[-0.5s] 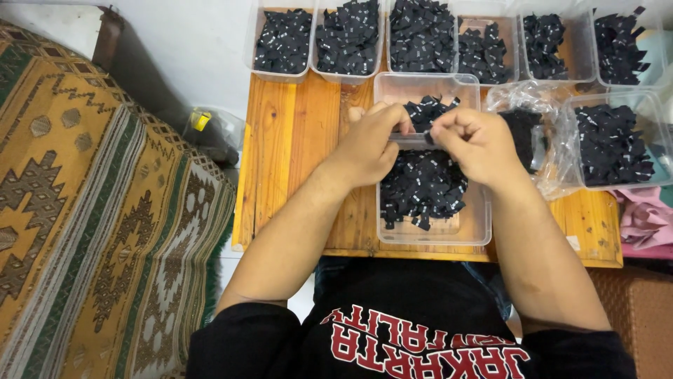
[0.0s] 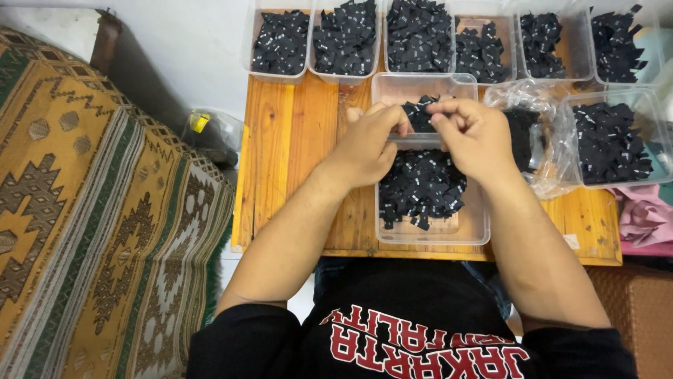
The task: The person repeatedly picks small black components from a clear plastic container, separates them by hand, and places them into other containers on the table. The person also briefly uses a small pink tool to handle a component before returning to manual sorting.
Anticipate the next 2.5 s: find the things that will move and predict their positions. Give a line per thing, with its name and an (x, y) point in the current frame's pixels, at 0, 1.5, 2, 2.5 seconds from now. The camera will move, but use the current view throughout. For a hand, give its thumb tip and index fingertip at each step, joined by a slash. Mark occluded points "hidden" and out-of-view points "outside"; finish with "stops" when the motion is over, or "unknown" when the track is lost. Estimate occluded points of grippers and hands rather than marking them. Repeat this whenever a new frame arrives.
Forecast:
right hand: (435, 117)/(429, 107) (445, 125)/(443, 124) (442, 119)/(440, 104) (419, 198)/(409, 191)

